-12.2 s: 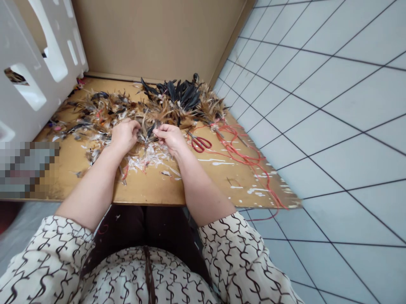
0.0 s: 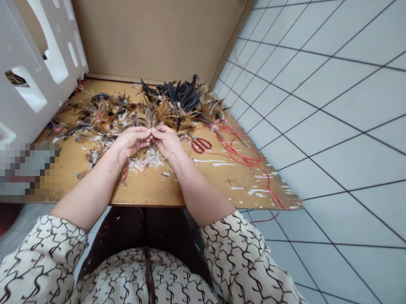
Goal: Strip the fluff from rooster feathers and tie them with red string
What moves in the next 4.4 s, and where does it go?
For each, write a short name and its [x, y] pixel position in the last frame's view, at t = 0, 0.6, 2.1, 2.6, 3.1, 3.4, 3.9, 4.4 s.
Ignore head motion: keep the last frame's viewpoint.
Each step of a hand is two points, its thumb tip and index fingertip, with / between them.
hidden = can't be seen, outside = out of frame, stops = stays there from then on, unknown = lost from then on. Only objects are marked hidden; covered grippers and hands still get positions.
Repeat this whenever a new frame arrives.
small bunch of rooster feathers: [152, 119] [160, 118] [157, 121] [156, 122] [162, 119] [156, 120] [153, 125] [152, 123]
slender dark brown feather: hidden hidden hidden [144, 127] [143, 122] [140, 123] [136, 118] [136, 118]
left hand: [155, 133]/[150, 133] [153, 133]/[153, 131] [137, 135]/[143, 136] [141, 135]/[146, 137] [145, 127]/[144, 130] [152, 128]/[145, 130] stops
right hand: [146, 128]/[154, 132] [151, 124]/[156, 128] [149, 126]/[159, 132] [150, 128]/[157, 131] [155, 123]/[159, 124] [149, 127]/[153, 129] [146, 133]/[149, 134] [144, 133]/[149, 135]

